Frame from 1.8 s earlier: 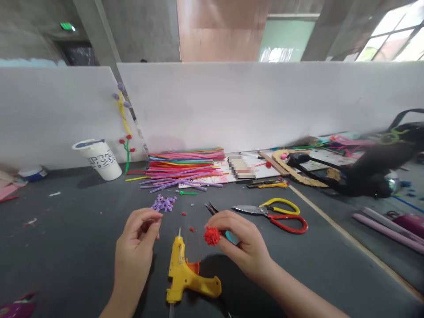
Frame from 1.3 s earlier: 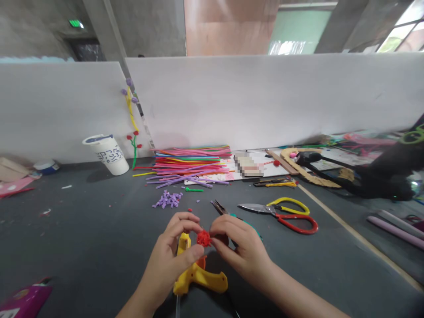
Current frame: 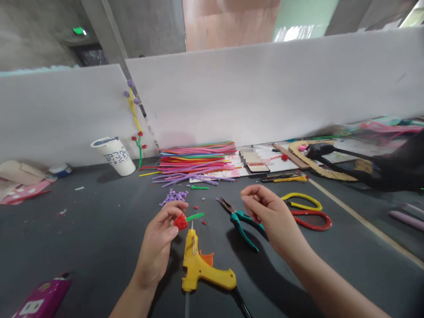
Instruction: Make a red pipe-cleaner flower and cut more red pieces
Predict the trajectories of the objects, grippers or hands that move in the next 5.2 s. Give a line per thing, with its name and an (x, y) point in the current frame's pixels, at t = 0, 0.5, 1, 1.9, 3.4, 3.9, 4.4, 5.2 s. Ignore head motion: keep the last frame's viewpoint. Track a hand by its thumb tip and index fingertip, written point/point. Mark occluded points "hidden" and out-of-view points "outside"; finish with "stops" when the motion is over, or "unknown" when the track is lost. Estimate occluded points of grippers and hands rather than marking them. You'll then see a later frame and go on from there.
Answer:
red pipe-cleaner flower with green stem: (182, 222) (180, 229) (152, 218) (170, 237) (168, 238) (168, 238) (171, 234) (171, 207)
yellow hot glue gun: (197, 268) (193, 266) (244, 237) (232, 255) (236, 255) (237, 255) (234, 258) (194, 285)
left hand: (178, 226)/(183, 221) (177, 241)/(180, 223) (142, 218)/(154, 217) (162, 239)/(176, 239) (160, 240)/(176, 238) (159, 240)/(174, 237) (164, 241)/(177, 235) (167, 209)/(171, 202)
right hand: (241, 199)/(241, 198) (211, 276)/(201, 267) (225, 248)/(227, 255) (219, 269)/(219, 282) (223, 272)/(222, 280) (225, 274)/(223, 275) (218, 267)/(232, 287) (206, 246)/(204, 244)

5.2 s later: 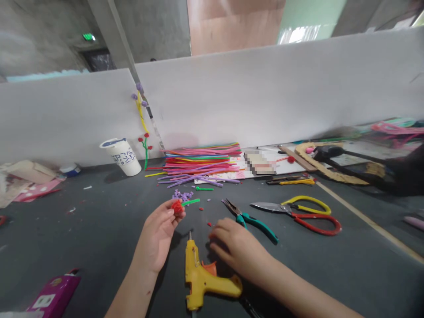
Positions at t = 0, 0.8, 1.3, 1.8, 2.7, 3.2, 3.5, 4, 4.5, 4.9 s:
red pipe-cleaner flower with green stem: (178, 208) (193, 214) (195, 216) (199, 217) (195, 218) (194, 219) (190, 217) (194, 221) (215, 234) (216, 235)
left hand: (174, 210)/(178, 202) (188, 219)/(190, 210) (192, 222)/(198, 215) (194, 223)/(199, 214) (191, 225)/(198, 216) (190, 226)/(196, 217) (186, 223)/(192, 215) (193, 227)/(197, 215) (214, 241)/(212, 222) (215, 242)/(212, 224)
right hand: (212, 247)/(210, 245) (216, 226)/(213, 232) (215, 227)/(212, 230) (213, 233)/(213, 235) (214, 230)/(218, 237) (212, 231)/(214, 237) (217, 237)/(216, 241) (226, 216)/(229, 222) (232, 232)/(229, 238) (231, 230)/(227, 236)

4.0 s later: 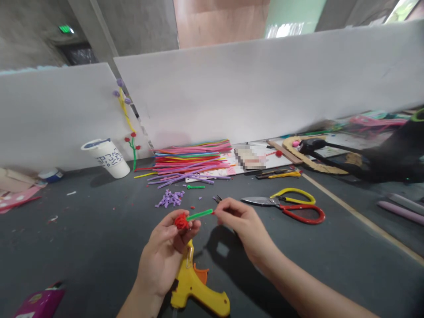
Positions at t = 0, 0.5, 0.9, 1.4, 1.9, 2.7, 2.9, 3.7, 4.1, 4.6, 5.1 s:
red pipe-cleaner flower with green stem: (182, 222) (203, 233) stops
left hand: (181, 228)/(186, 215) (203, 240)/(200, 221) (203, 241)/(201, 223) (203, 240)/(202, 223) (201, 238)/(200, 222) (202, 237)/(202, 223) stops
right hand: (215, 214)/(218, 219) (220, 230)/(217, 236) (219, 227)/(216, 234) (217, 226)/(215, 236) (216, 227)/(213, 234) (217, 228)/(215, 236) stops

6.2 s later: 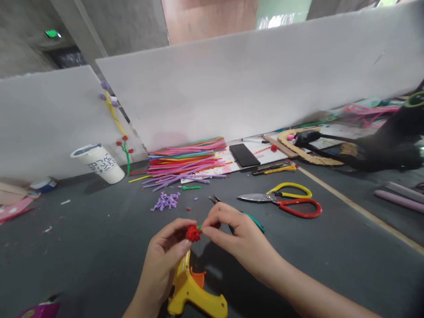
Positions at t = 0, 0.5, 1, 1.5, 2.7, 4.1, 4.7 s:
red pipe-cleaner flower with green stem: (193, 233) (193, 236) (200, 234) (193, 232) (197, 232) (217, 258) (213, 257)
left hand: (191, 239)/(191, 225) (188, 240)/(189, 219) (191, 238)/(197, 231) (195, 241)/(196, 241) (201, 241)/(200, 244) (197, 256)/(210, 262) (197, 257)/(209, 267)
right hand: (208, 227)/(206, 234) (204, 238)/(198, 242) (197, 237)/(198, 242) (189, 245)/(201, 236) (206, 238)/(204, 244) (213, 229)/(208, 234) (215, 219)/(217, 228)

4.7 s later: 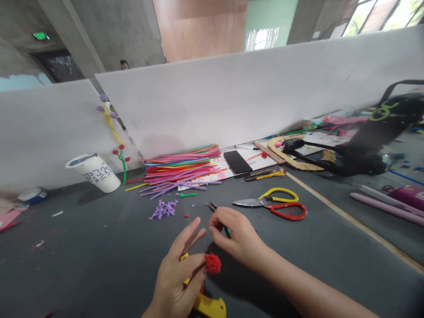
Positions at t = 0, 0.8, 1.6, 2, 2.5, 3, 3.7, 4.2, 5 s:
red pipe-cleaner flower with green stem: (213, 263) (184, 230) (191, 237) (189, 236) (193, 238) stops
left hand: (197, 264)/(209, 272) (187, 239)/(186, 238) (196, 245)/(192, 250) (193, 245)/(193, 242) (198, 248)/(199, 245) (199, 247)/(198, 249) (200, 247)/(197, 250) (200, 248)/(197, 250) (199, 246)/(200, 243)
right hand: (213, 227)/(215, 235) (198, 239)/(193, 237) (198, 241)/(197, 246) (202, 241)/(193, 230) (202, 242)/(199, 248) (201, 239)/(199, 246) stops

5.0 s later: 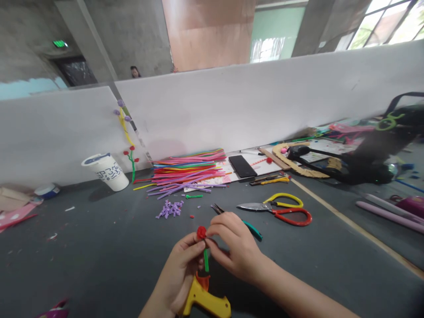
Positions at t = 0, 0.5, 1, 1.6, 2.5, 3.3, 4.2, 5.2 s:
left hand: (207, 243)/(207, 241) (206, 247)/(206, 241) (207, 248)/(207, 240) (201, 240)/(200, 231) (202, 241)/(201, 227) (203, 243)/(207, 233) (196, 242)/(203, 227) (202, 240)/(201, 238)

